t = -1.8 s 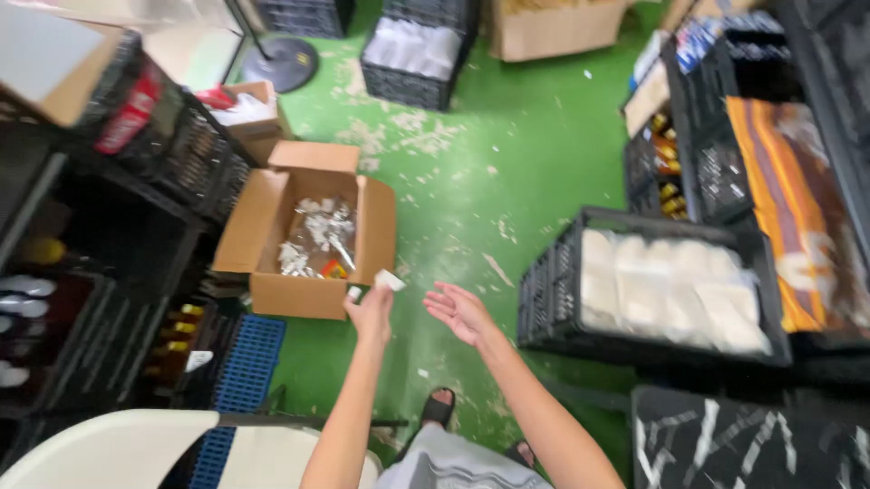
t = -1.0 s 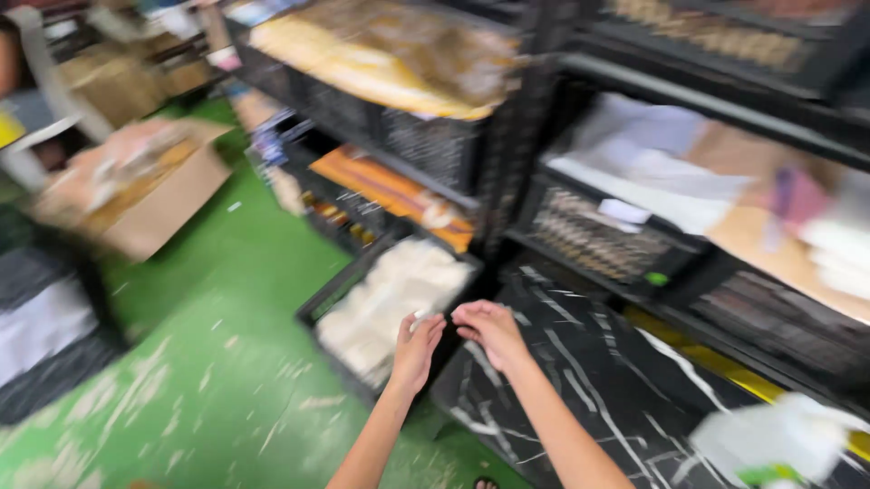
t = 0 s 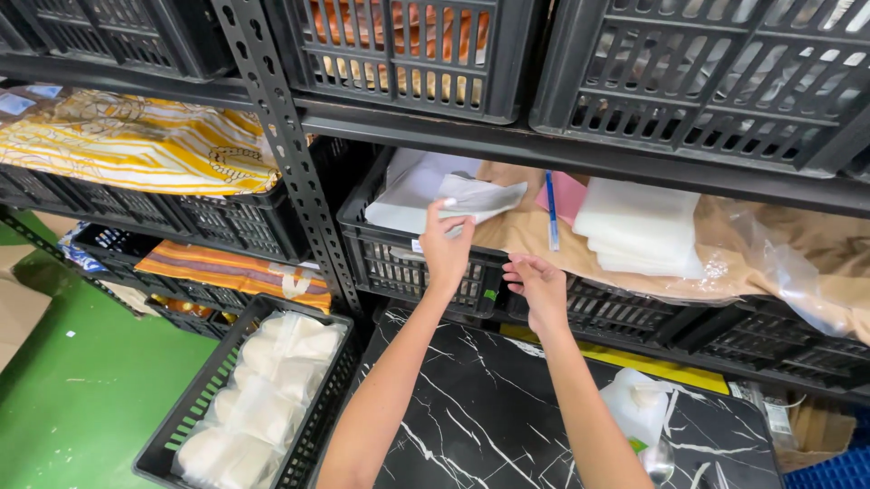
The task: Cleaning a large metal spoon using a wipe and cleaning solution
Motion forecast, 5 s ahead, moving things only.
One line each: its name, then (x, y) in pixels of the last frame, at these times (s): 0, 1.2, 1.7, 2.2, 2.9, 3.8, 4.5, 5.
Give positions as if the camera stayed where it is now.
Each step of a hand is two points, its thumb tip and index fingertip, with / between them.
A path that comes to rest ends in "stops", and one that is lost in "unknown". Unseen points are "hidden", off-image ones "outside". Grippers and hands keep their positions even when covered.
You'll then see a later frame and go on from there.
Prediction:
large metal spoon: (658, 465) (658, 465) (658, 465) outside outside outside outside (601, 428)
white tissue wipe: (478, 200) (434, 260) (607, 487) outside outside outside (571, 472) (626, 377)
left hand: (473, 222)/(455, 200) (454, 314)/(420, 291) outside outside/(669, 478) outside outside outside (587, 441)/(577, 402)
right hand: (516, 261)/(510, 257) (504, 295)/(498, 284) outside outside outside outside/(578, 478) (573, 465)/(574, 465) (616, 377)/(624, 382)

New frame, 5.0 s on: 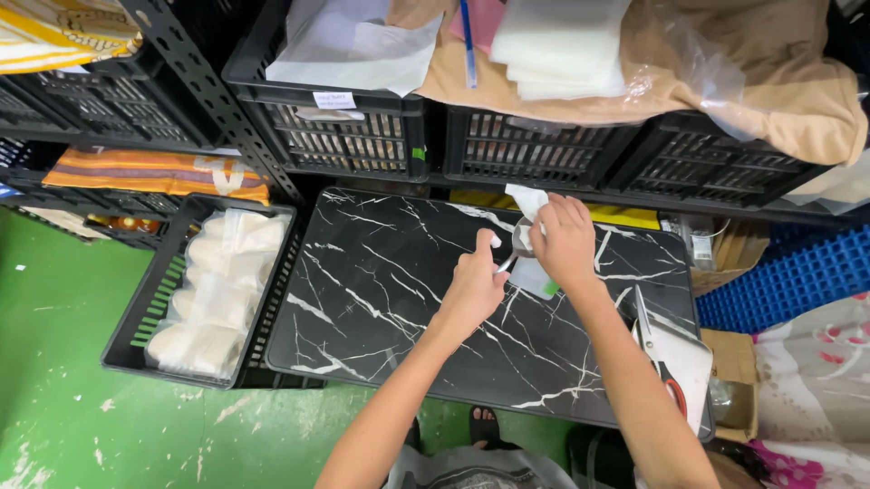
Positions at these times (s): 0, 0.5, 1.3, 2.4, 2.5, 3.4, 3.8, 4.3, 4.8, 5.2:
large metal spoon: (511, 261) (510, 268) (436, 331) (426, 346) (424, 343) (421, 315) (414, 316) (408, 315) (410, 324) (409, 329)
white tissue wipe: (527, 204) (520, 210) (441, 298) (443, 313) (443, 305) (465, 270) (428, 272) (442, 282) (442, 309) (442, 311)
left hand: (502, 277)/(493, 243) (503, 283)/(492, 253) (435, 347)/(421, 320) (415, 376)/(408, 344) (417, 374)/(406, 342) (422, 341)/(405, 330) (417, 344)/(399, 326) (407, 345)/(391, 322) (408, 355)/(392, 331) (406, 362)/(389, 336)
right hand: (536, 218)/(543, 222) (530, 228)/(534, 232) (452, 304)/(452, 304) (441, 302)/(445, 301) (441, 297)/(449, 299) (474, 276)/(458, 266) (453, 280)/(435, 261) (472, 285)/(439, 273) (469, 313)/(440, 303) (467, 315)/(441, 305)

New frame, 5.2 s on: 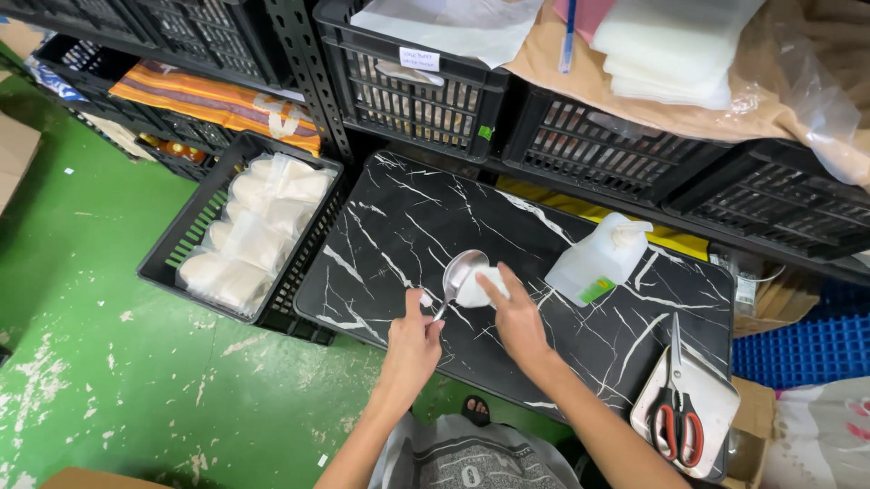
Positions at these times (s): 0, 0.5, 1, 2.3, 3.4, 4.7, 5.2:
large metal spoon: (450, 295) (447, 296) (453, 304) (567, 249) (484, 300) (473, 286) (459, 298)
white tissue wipe: (480, 287) (507, 274) (475, 294) (588, 219) (497, 270) (467, 283) (481, 266)
left hand: (440, 327)/(428, 298) (438, 326)/(429, 299) (445, 329)/(437, 302) (553, 267)/(550, 228) (478, 322)/(471, 295) (457, 325)/(450, 306) (451, 323)/(442, 304)
right hand: (503, 296)/(480, 280) (517, 282)/(506, 267) (485, 289)/(483, 286) (605, 204)/(603, 202) (499, 271)/(498, 264) (468, 284)/(466, 285) (492, 263)/(490, 262)

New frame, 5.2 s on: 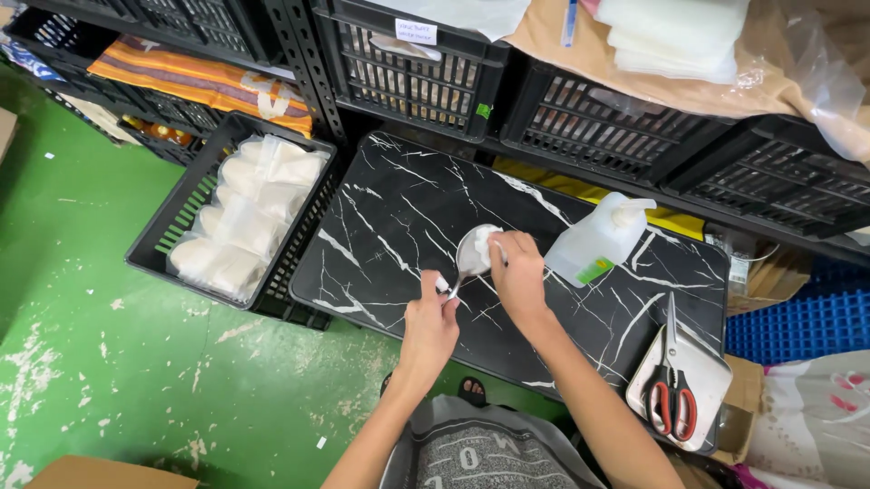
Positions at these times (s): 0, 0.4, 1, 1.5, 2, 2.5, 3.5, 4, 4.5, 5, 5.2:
large metal spoon: (459, 278) (457, 278) (450, 273) (487, 253) (485, 243) (476, 245) (483, 230) (469, 237) (464, 236) (451, 219) (458, 213)
white tissue wipe: (481, 246) (472, 247) (498, 249) (476, 255) (464, 267) (466, 251) (463, 267) (480, 247) (449, 258) (445, 260) (466, 243)
left hand: (452, 303)/(442, 284) (451, 302)/(441, 287) (447, 299)/(423, 287) (469, 305)/(450, 292) (456, 301)/(440, 292) (449, 307)/(429, 297) (456, 286)/(438, 280) (448, 293)/(432, 287) (445, 296)/(429, 290) (435, 285)/(424, 278) (429, 273)/(422, 267)
right hand: (493, 242)/(490, 241) (483, 243)/(480, 248) (496, 243)/(489, 241) (477, 246)/(471, 245) (475, 247)/(467, 259) (475, 236)/(467, 236) (472, 255)/(449, 248) (504, 230)/(490, 237) (453, 259)/(456, 254) (457, 267)/(453, 255) (471, 246)/(466, 232)

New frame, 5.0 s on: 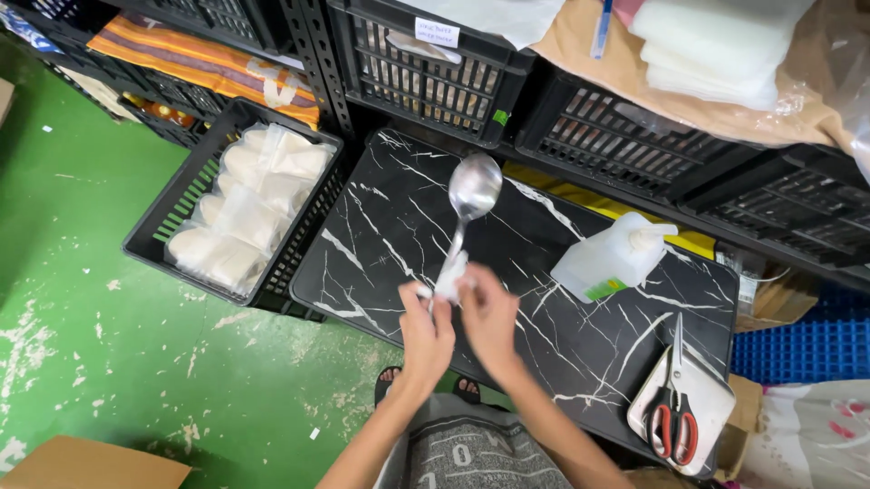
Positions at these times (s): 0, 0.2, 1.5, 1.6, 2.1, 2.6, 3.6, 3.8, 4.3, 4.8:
large metal spoon: (459, 234) (466, 229) (462, 224) (460, 229) (458, 232) (437, 240) (423, 234) (429, 240) stops
white tissue wipe: (451, 277) (474, 261) (429, 286) (449, 253) (435, 270) (436, 288) (449, 322) (450, 298) (454, 293) (457, 306)
left hand: (439, 301)/(428, 293) (434, 289)/(427, 282) (406, 296)/(412, 271) (404, 295)/(417, 271) (397, 303)/(408, 275) (426, 233)/(409, 217) (421, 226)/(402, 221) (426, 230)/(407, 225) (428, 226)/(412, 220) (432, 229)/(419, 222)
right hand: (463, 284)/(460, 272) (479, 265)/(475, 250) (442, 278)/(433, 280) (459, 249)/(451, 246) (444, 265)/(435, 261) (436, 283)/(430, 286) (454, 313)/(446, 316) (453, 290)/(444, 292) (454, 280)/(446, 282) (460, 294)/(450, 291)

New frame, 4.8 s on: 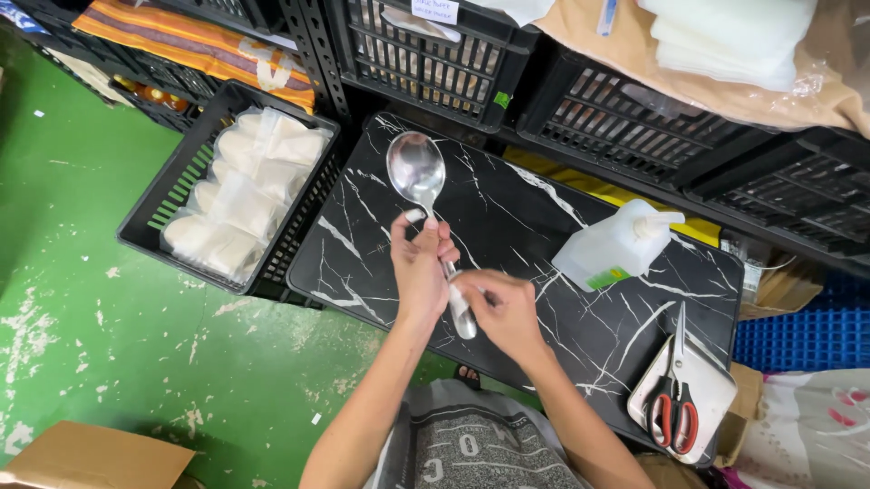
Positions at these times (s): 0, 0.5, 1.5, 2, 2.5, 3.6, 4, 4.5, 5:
large metal spoon: (435, 228) (427, 222) (455, 232) (483, 224) (498, 239) (472, 271) (452, 276) (466, 290) (470, 302)
white tissue wipe: (458, 299) (458, 314) (472, 293) (486, 289) (491, 300) (477, 248) (469, 280) (483, 285) (479, 291)
left hand: (433, 220)/(420, 212) (425, 215)/(410, 206) (447, 274)/(431, 256) (474, 307)/(458, 280) (485, 323)/(452, 289) (452, 353)/(440, 321) (440, 311)/(420, 287) (448, 330)/(432, 305) (449, 341)/(436, 316)
right hand: (461, 286)/(451, 284) (461, 303)/(453, 303) (469, 286)/(462, 283) (489, 281)/(488, 280) (492, 299)/(500, 294) (483, 244)/(479, 243) (483, 278)/(475, 269) (485, 278)/(475, 278) (484, 283)/(468, 290)

